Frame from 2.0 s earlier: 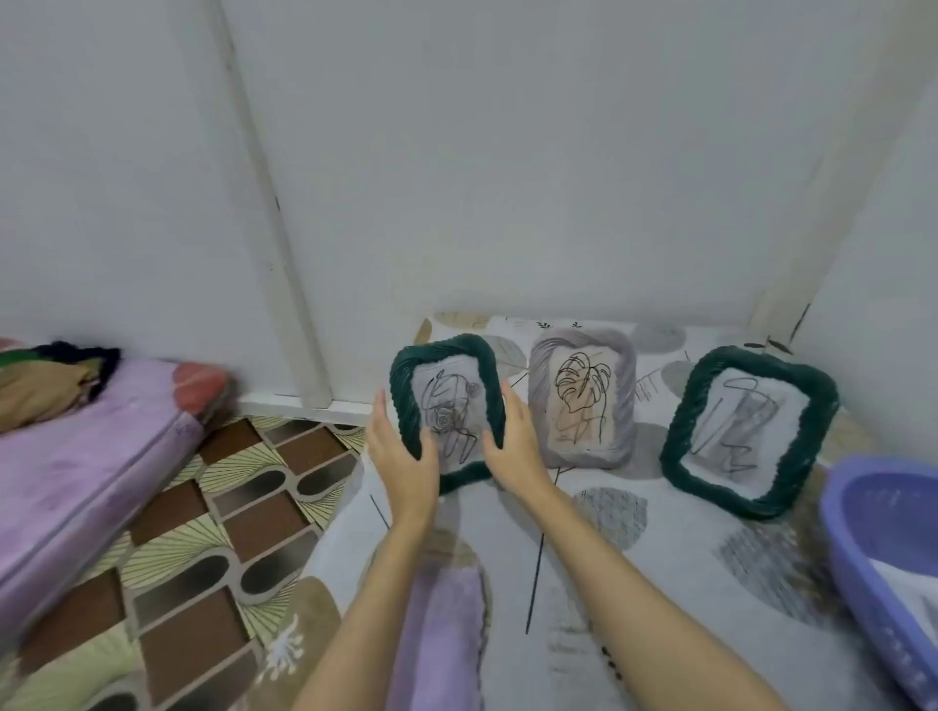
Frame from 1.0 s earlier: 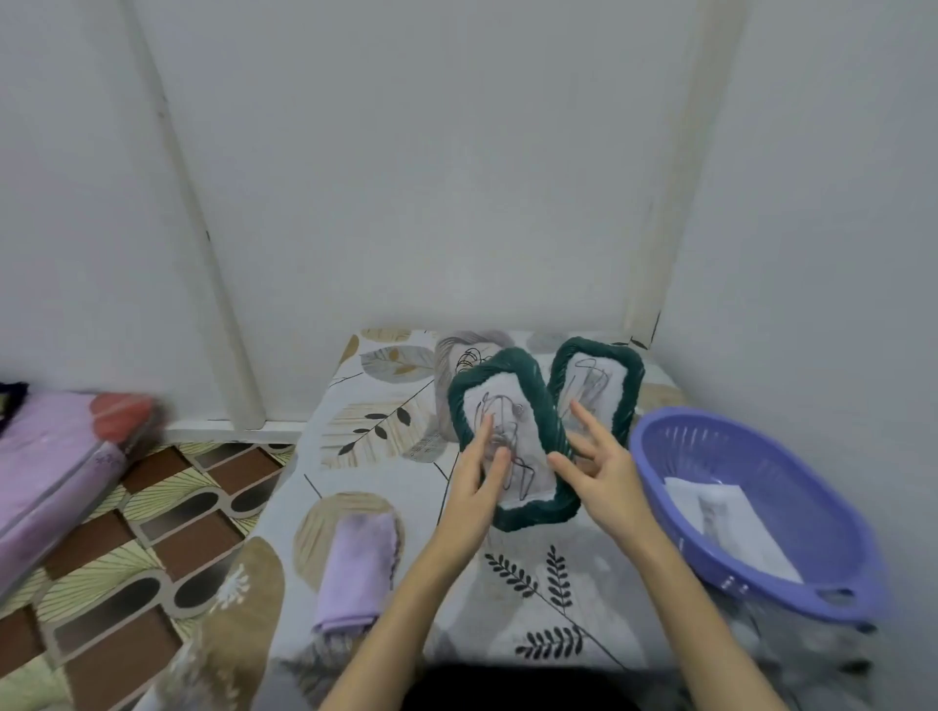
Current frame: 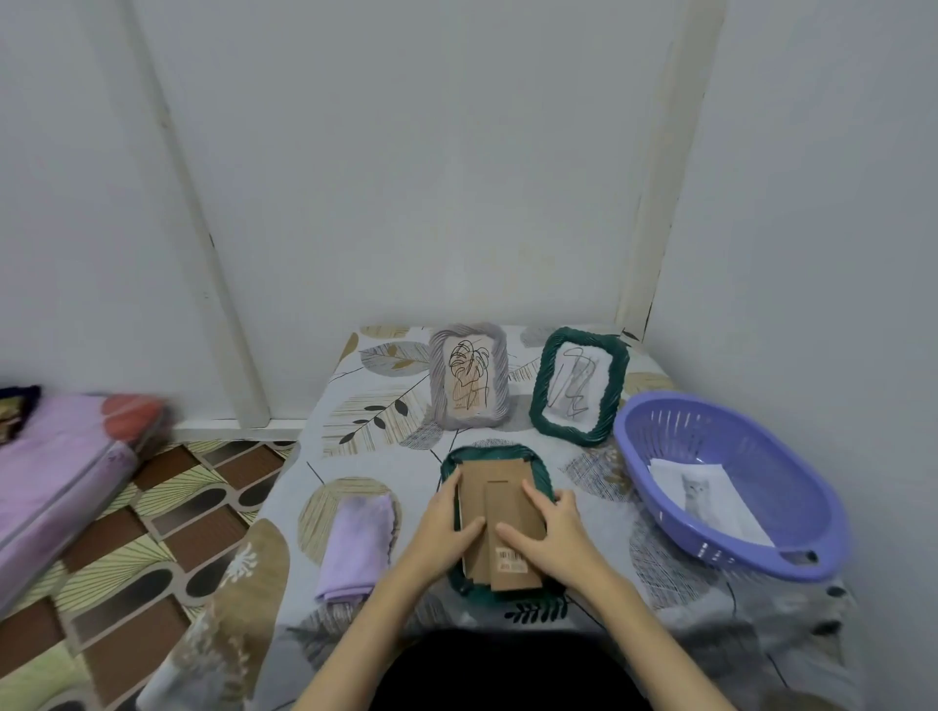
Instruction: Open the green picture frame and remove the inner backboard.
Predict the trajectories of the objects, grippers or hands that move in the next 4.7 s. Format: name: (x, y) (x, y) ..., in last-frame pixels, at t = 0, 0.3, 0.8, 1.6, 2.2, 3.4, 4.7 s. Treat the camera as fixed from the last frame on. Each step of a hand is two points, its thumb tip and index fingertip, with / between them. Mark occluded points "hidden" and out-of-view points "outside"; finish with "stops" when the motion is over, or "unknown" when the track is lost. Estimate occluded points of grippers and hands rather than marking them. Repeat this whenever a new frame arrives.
green woven picture frame: (500, 523) (504, 549) (509, 551) (500, 543) (496, 542) stops
brown cardboard backboard: (498, 523) (503, 547) (508, 551) (500, 542) (497, 536) (498, 539) (492, 525)
left hand: (482, 517)/(457, 464) (473, 533)/(453, 488) (469, 487)/(465, 475) (461, 471)/(457, 463) (479, 605)/(470, 564) (455, 545)/(450, 515) (462, 549)/(458, 522)
right hand: (497, 523)/(525, 476) (505, 536)/(531, 496) (521, 484)/(522, 468) (513, 477)/(523, 462) (523, 615)/(532, 555) (535, 542)/(543, 508) (483, 524)/(496, 495)

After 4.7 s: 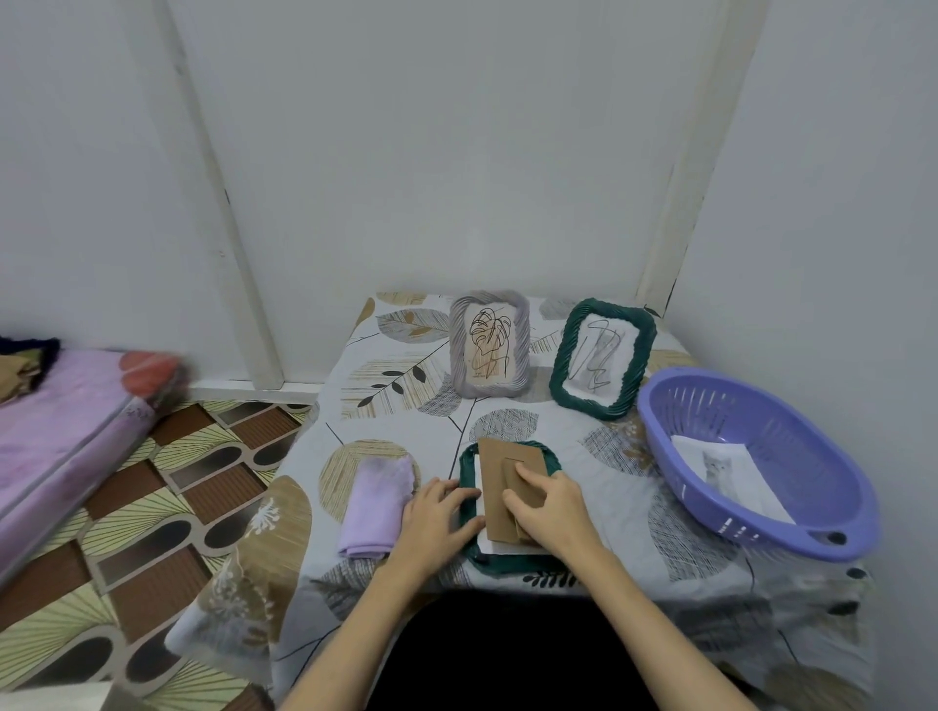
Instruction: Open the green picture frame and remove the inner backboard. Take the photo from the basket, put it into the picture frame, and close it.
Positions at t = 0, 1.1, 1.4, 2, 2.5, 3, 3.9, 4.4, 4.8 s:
green woven picture frame: (513, 509) (489, 502) stops
brown cardboard backboard: (513, 491) (572, 498) (570, 495) (578, 497) stops
white photo sheet: (485, 515) (485, 515) (485, 515) (482, 500) (484, 492) (506, 462) (664, 482) (655, 486) (655, 486)
left hand: (482, 513)/(477, 488) (437, 497)/(443, 469) (437, 487)/(439, 463) (479, 500)/(458, 441) (484, 503)/(477, 430) (501, 457)/(493, 410) (656, 489)/(630, 443) (672, 436)/(653, 399) (678, 436)/(659, 394)
right hand: (504, 490)/(517, 462) (560, 503)/(575, 472) (556, 495)/(573, 465) (498, 525)/(503, 486) (497, 526)/(504, 486) (645, 456)/(650, 415) (686, 449)/(680, 418) (721, 462)/(743, 442) (762, 493)/(778, 461)

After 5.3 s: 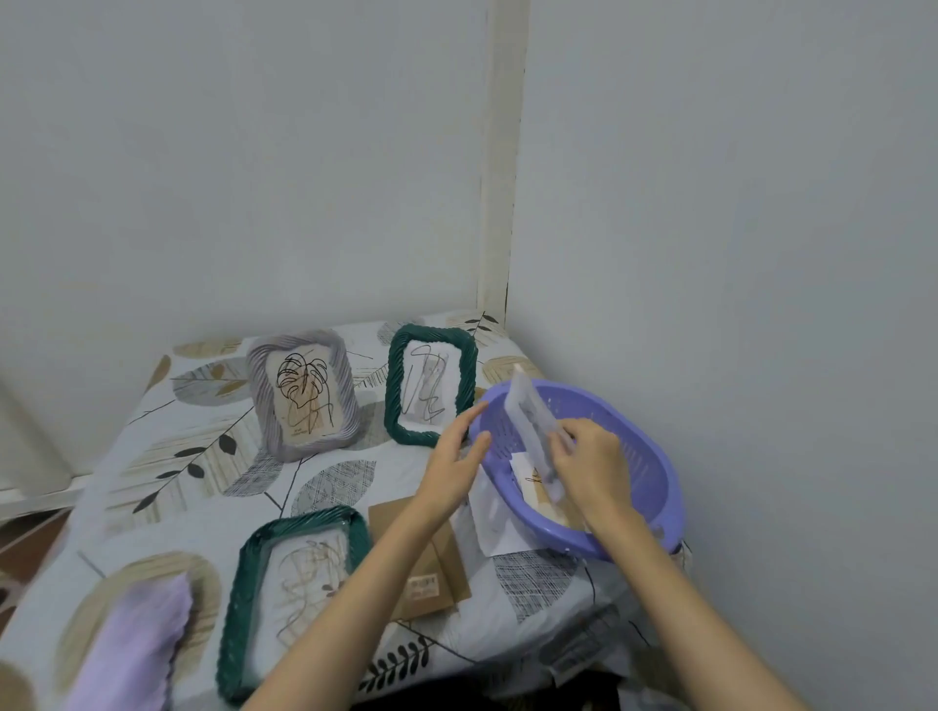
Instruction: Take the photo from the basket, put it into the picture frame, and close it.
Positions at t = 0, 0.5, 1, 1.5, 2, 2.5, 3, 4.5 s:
brown cardboard backboard: (418, 557) (418, 557) (418, 557) (418, 557) (418, 557) (411, 556) (419, 549) (321, 601)
gray cat photo: (536, 427) (386, 468) (248, 605) (259, 631) (232, 661) (184, 684) stops
left hand: (494, 432)/(491, 399) (390, 456)/(378, 421) (268, 597)/(258, 538) (278, 640)/(274, 567) (279, 648)/(276, 579) (276, 653)/(273, 578) (278, 648)/(274, 573) (283, 648)/(274, 571)
right hand: (558, 433)/(558, 448) (415, 456)/(399, 447) (321, 593)/(321, 536) (346, 613)/(333, 560) (315, 621)/(323, 568) (397, 540)/(413, 502) (401, 548)/(426, 517) (299, 599)/(330, 566)

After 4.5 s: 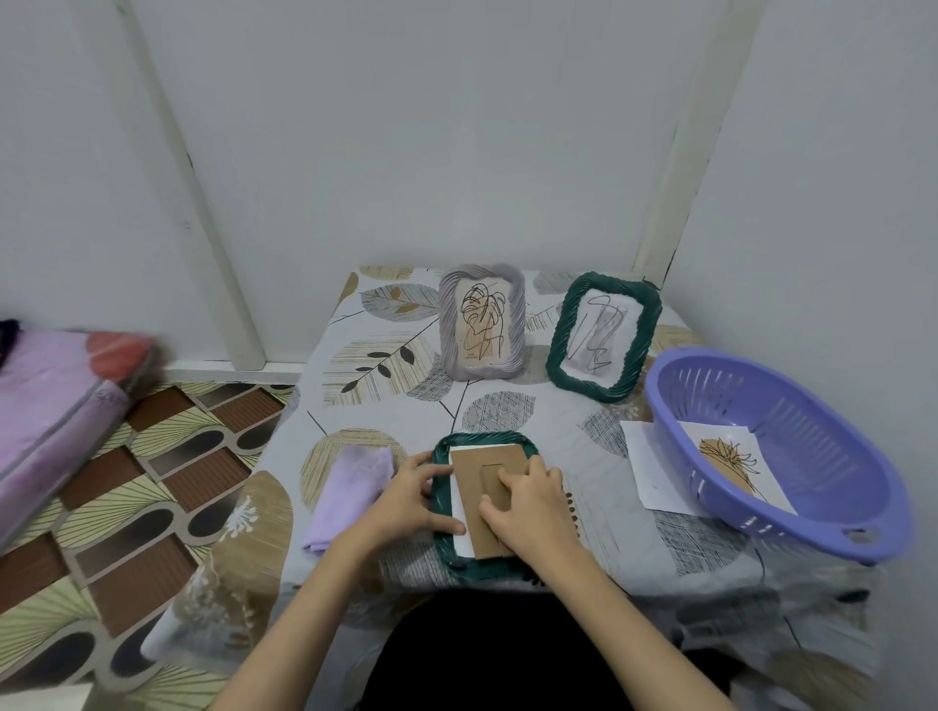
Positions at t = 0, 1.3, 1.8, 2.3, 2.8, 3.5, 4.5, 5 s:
left hand: (461, 528)/(453, 466) (465, 529)/(457, 461) (472, 518)/(461, 460) (502, 525)/(487, 456) (503, 523)/(487, 456) (502, 522)/(486, 456) (474, 462)/(462, 440) (479, 465)/(465, 434)
right hand: (482, 492)/(502, 475) (540, 516)/(515, 465) (533, 541)/(521, 488) (538, 472)/(530, 448) (525, 458)/(519, 435) (522, 459)/(524, 426) (506, 491)/(513, 458) (506, 491)/(513, 458)

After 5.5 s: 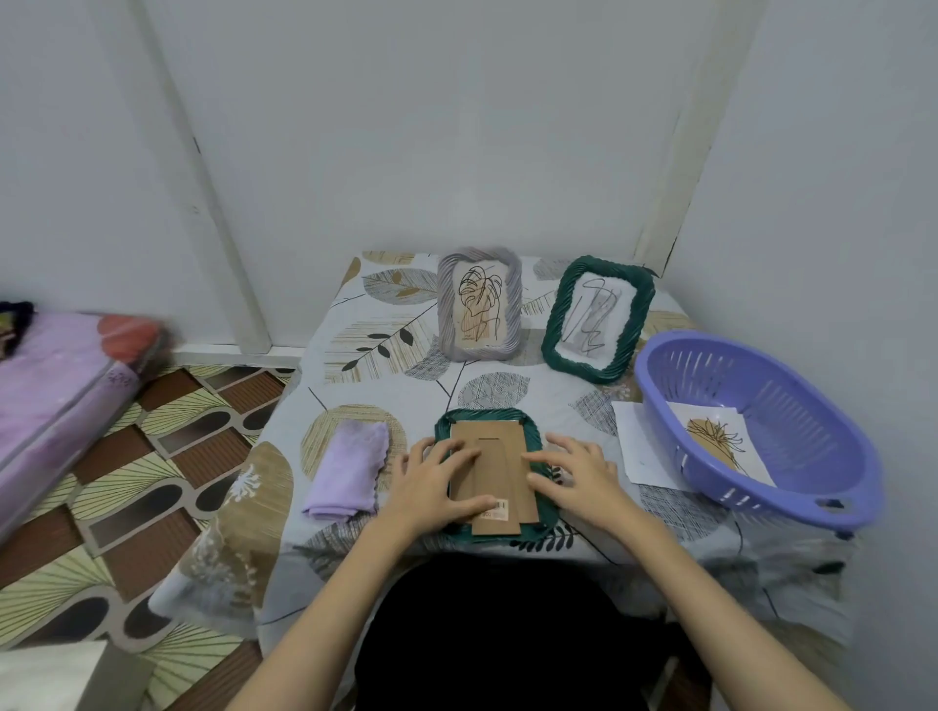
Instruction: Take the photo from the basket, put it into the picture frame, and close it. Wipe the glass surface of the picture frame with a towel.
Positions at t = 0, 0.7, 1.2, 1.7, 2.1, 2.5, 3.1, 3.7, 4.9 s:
green woven picture frame: (495, 475) (495, 475) (495, 475) (495, 475) (495, 475) (491, 474) (490, 450) (520, 468) (519, 483)
brown cardboard backboard: (492, 475) (493, 476) (491, 475) (490, 476) (493, 474) (491, 475) (493, 450) hidden hidden
folded lavender towel: (347, 468) (347, 468) (347, 468) (347, 468) (347, 468) (347, 468) (347, 468) (347, 468) (454, 434)
left hand: (493, 499)/(479, 445) (493, 498)/(478, 444) (485, 488)/(477, 444) (462, 524)/(467, 475) (458, 504)/(464, 476) (460, 514)/(462, 467) (459, 453)/(452, 401) (501, 485)/(479, 438) (449, 445)/(454, 396)
right hand: (525, 476)/(519, 454) (528, 523)/(525, 501) (499, 514)/(503, 478) (498, 515)/(503, 480) (498, 514)/(503, 481) (498, 517)/(504, 482) (509, 437)/(512, 395) (555, 464)/(560, 422) (511, 424)/(507, 422)

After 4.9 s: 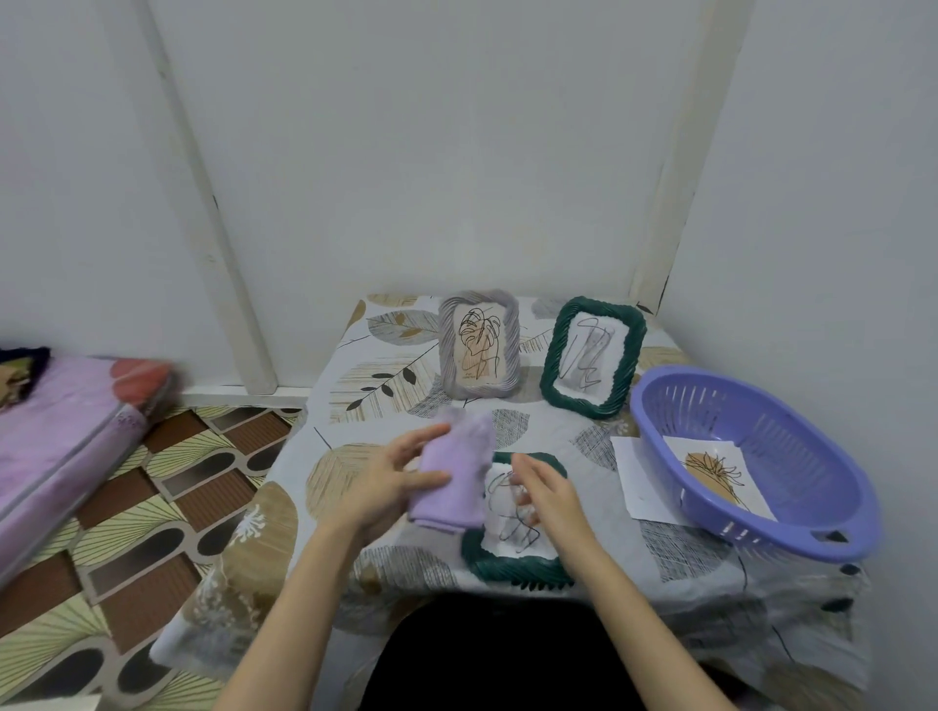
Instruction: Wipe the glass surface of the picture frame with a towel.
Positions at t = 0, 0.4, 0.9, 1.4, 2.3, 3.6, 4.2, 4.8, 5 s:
green woven picture frame: (519, 520) (519, 520) (520, 521) (521, 523) (522, 522) (526, 520) (516, 502) stops
gray cat photo: (514, 515) (514, 515) (519, 513) (518, 515) (517, 516) (524, 513) (515, 503) stops
folded lavender towel: (454, 471) (554, 456) (529, 490) (508, 492) (499, 500) (520, 516) (498, 468) (505, 520) (510, 498)
left hand: (450, 482)/(454, 433) (479, 466)/(480, 430) (489, 512)/(473, 457) (487, 554)/(477, 455) (486, 554)/(477, 457) (477, 518)/(473, 474) (489, 548)/(473, 470) (498, 552)/(470, 468) (499, 551)/(471, 468)
right hand: (510, 460)/(507, 458) (548, 446)/(546, 445) (525, 492)/(526, 463) (500, 498)/(493, 482) (502, 513)/(494, 501) (521, 517)/(514, 509) (494, 465)/(484, 456) (508, 527)/(497, 528) (507, 494)/(497, 491)

